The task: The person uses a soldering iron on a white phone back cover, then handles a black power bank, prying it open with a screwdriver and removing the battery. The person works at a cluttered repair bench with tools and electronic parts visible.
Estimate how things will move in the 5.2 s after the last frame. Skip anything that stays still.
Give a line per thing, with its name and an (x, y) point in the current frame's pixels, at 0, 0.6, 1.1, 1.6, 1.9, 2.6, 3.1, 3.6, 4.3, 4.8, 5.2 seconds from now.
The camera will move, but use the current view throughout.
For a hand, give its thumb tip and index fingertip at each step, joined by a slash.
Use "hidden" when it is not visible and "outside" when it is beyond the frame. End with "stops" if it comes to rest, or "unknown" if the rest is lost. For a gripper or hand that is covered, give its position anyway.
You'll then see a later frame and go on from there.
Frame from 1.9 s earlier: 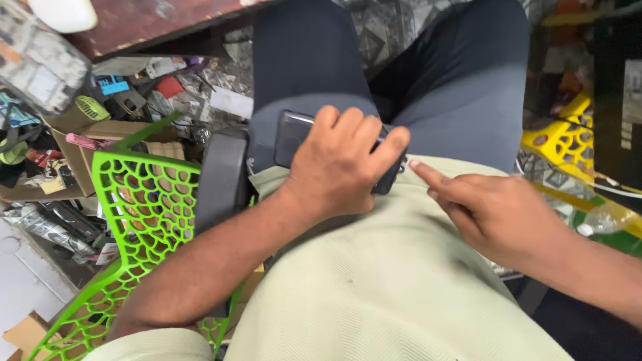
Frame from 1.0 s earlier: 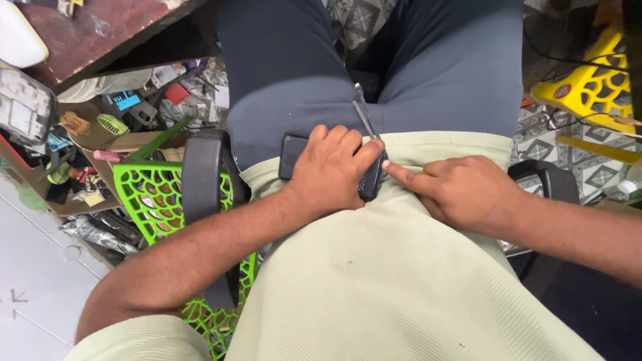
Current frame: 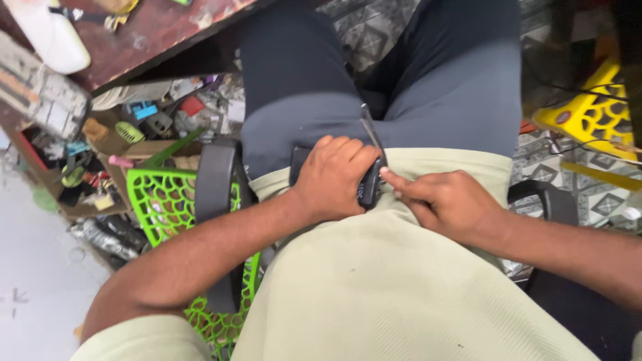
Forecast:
black power bank with built-in cables: (336, 176) (334, 173) (344, 171) (346, 168) (346, 166) (355, 179) (357, 182) (351, 181) (359, 185) (361, 187) (356, 187)
yellow-handled screwdriver: hidden hidden hidden (407, 164) (459, 174) (439, 179) (436, 186) (426, 183) (423, 180) (424, 181) (423, 191)
left hand: (377, 197)/(375, 158) (378, 202)/(372, 159) (378, 192)/(387, 150) (384, 192)/(382, 144) (385, 194)/(392, 163) (359, 193)/(360, 158) (357, 176)/(354, 171) (358, 179)/(353, 176) (366, 179)/(362, 172) (366, 178)/(361, 172) (353, 185)/(348, 183)
right hand: (409, 201)/(380, 172) (404, 196)/(378, 171) (413, 190)/(388, 169) (435, 174)/(413, 157) (442, 175)/(437, 155) (424, 185)/(421, 179) (426, 197)/(401, 183) (429, 204)/(394, 182) (433, 196)/(387, 179) (437, 198)/(389, 182) (431, 210)/(388, 186)

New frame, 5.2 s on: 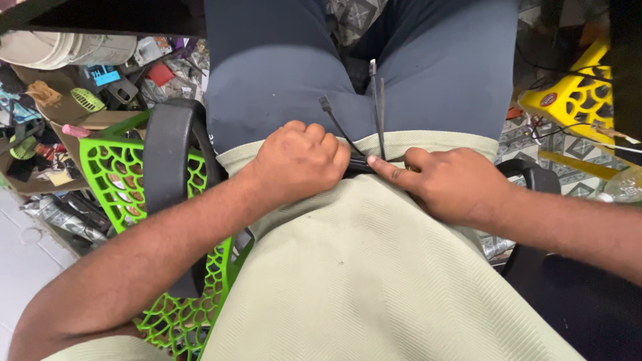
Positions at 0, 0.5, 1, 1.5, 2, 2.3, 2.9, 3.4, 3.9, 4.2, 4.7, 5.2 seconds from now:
black power bank with built-in cables: (331, 161) (327, 161) (331, 162) (331, 148) (327, 148) (328, 146) (329, 150) (326, 158) (316, 137) (317, 128) (332, 185) (341, 248)
yellow-handled screwdriver: (403, 167) (385, 166) (366, 164) (369, 151) (367, 151) (365, 150) (362, 150) (405, 148) (380, 125) (394, 98) hidden hidden
left hand: (328, 159)/(323, 156) (333, 153)/(330, 150) (335, 153)/(334, 146) (340, 167)/(350, 143) (338, 157)/(344, 132) (338, 152)/(347, 128) (342, 165)/(347, 149) (334, 164)/(346, 164) (342, 170)/(354, 107) (337, 152)/(333, 90) (365, 206)/(342, 164) (380, 257)/(365, 274)
right hand: (412, 188)/(367, 161) (399, 182)/(363, 157) (366, 174)/(356, 145) (377, 165)/(367, 136) (354, 170)/(350, 124) (336, 175)/(331, 119) (341, 179)/(326, 119) (400, 176)/(395, 134) (376, 132)/(370, 113) (403, 116)/(388, 83) (432, 178)/(412, 141) (469, 169)/(465, 129)

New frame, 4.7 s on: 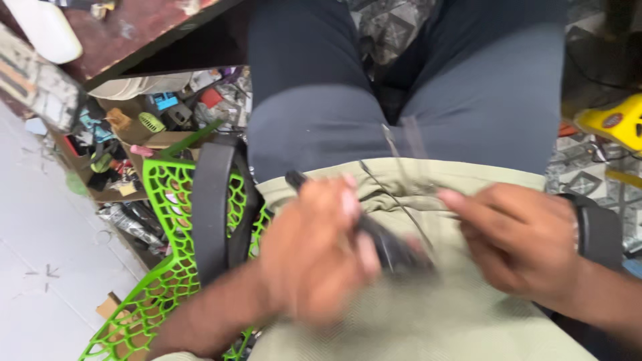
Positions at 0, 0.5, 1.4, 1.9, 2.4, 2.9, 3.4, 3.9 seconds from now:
black power bank with built-in cables: (361, 229) (364, 309) (366, 262) (363, 233) (361, 219) (369, 189) (370, 186) (376, 185)
yellow-handled screwdriver: hidden hidden (521, 227) (512, 223) (506, 219) (489, 217) (469, 205) (455, 198)
left hand: (395, 249)/(370, 213) (404, 316)/(382, 347) (414, 257)/(343, 286) (413, 242)/(337, 257) (421, 226)/(350, 231) (411, 203)/(352, 178) (405, 192)/(377, 178) (409, 178)/(373, 186)
right hand: (468, 219)/(444, 187) (509, 212)/(503, 175) (509, 220)/(505, 187) (503, 217)/(498, 189) (499, 214)/(491, 184) (470, 230)/(453, 206) (455, 222)/(429, 196) (473, 218)/(422, 186)

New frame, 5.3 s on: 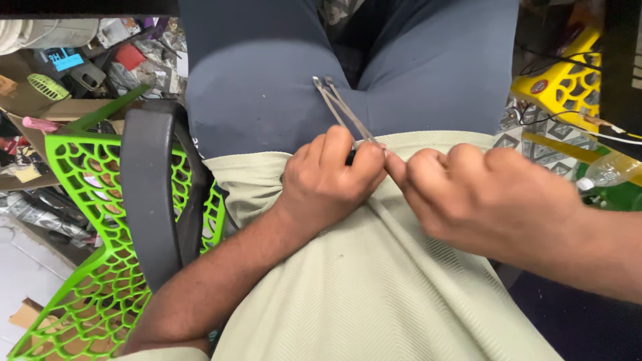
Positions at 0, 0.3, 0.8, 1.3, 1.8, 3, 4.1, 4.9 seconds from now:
black power bank with built-in cables: (349, 158) (353, 168) (349, 177) (351, 176) (339, 177) (346, 168) (346, 172) (321, 152)
left hand: (376, 142)/(356, 164) (378, 148)/(364, 171) (380, 160)/(364, 183) (382, 164)/(365, 182) (368, 167)/(359, 184) (375, 167)/(355, 173) (367, 165)/(346, 175) (359, 153)/(331, 148)
right hand: (426, 171)/(431, 157) (444, 178)/(451, 169) (453, 180)/(454, 176) (437, 189)/(449, 181) (418, 181)/(434, 181) (367, 178)/(414, 157) (367, 177)/(411, 158) (357, 177)/(401, 156)

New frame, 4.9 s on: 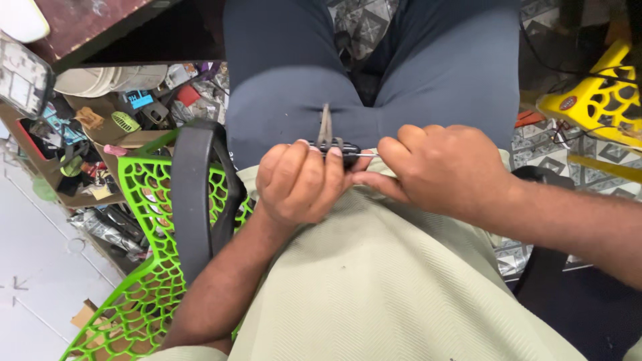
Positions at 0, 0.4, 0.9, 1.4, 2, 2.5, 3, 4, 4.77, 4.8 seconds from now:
black power bank with built-in cables: (329, 156) (304, 160) (294, 164) (306, 171) (312, 174) (323, 167) (312, 171) (319, 191) (312, 209) (313, 210)
yellow-handled screwdriver: (369, 154) (347, 156) (318, 159) (336, 169) (358, 172) hidden hidden hidden hidden hidden
left hand: (364, 157)/(337, 151) (331, 151)/(302, 141) (320, 163)/(284, 157) (335, 169)/(306, 169) (325, 171)/(309, 182) (335, 167)/(324, 169) (331, 177)/(312, 191) (339, 181)/(321, 199) (288, 110)/(276, 132) (287, 108)/(273, 132)
right hand: (365, 181)/(406, 162) (361, 170)/(334, 140) (350, 180)/(312, 142) (368, 187)/(351, 165) (376, 188)/(336, 160) (384, 191)/(347, 148) (357, 179)/(339, 154) (332, 202)/(373, 194) (354, 238)/(370, 225) (357, 235)/(371, 224)

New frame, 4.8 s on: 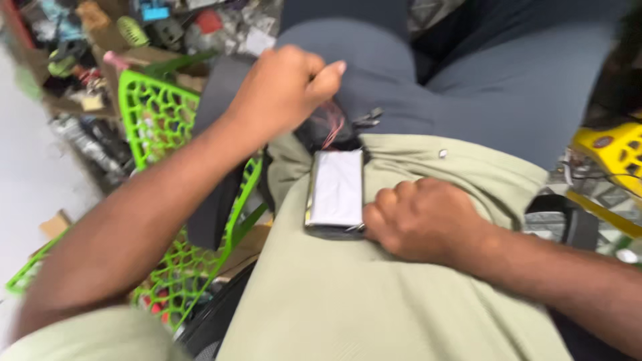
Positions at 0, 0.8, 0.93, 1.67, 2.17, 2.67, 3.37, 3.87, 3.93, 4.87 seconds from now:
black power bank with built-in cables: (336, 185) (353, 183) (361, 183) (384, 221) (350, 169) (384, 279) (400, 178) (384, 140) (392, 138) (400, 116)
yellow-handled screwdriver: hidden (418, 209) (426, 211) (479, 227) (531, 242) (616, 306) (484, 205) (488, 143) (492, 138) hidden
left hand: (341, 67)/(315, 89) (340, 217)/(382, 182) (359, 221)/(391, 178) (386, 253)/(409, 209) (404, 298)/(443, 264) (443, 330)/(482, 299) (446, 189)/(412, 124) (363, 167)/(362, 104) (378, 167)/(377, 94) (402, 98)/(389, 74)
right hand: (376, 222)/(396, 215) (407, 205)/(433, 189) (419, 214)/(450, 184) (443, 253)/(461, 245) (482, 314)/(490, 308) (514, 348)/(539, 345) (399, 241)/(457, 150) (444, 170)/(443, 96) (450, 164)/(447, 88) (453, 120)/(448, 78)

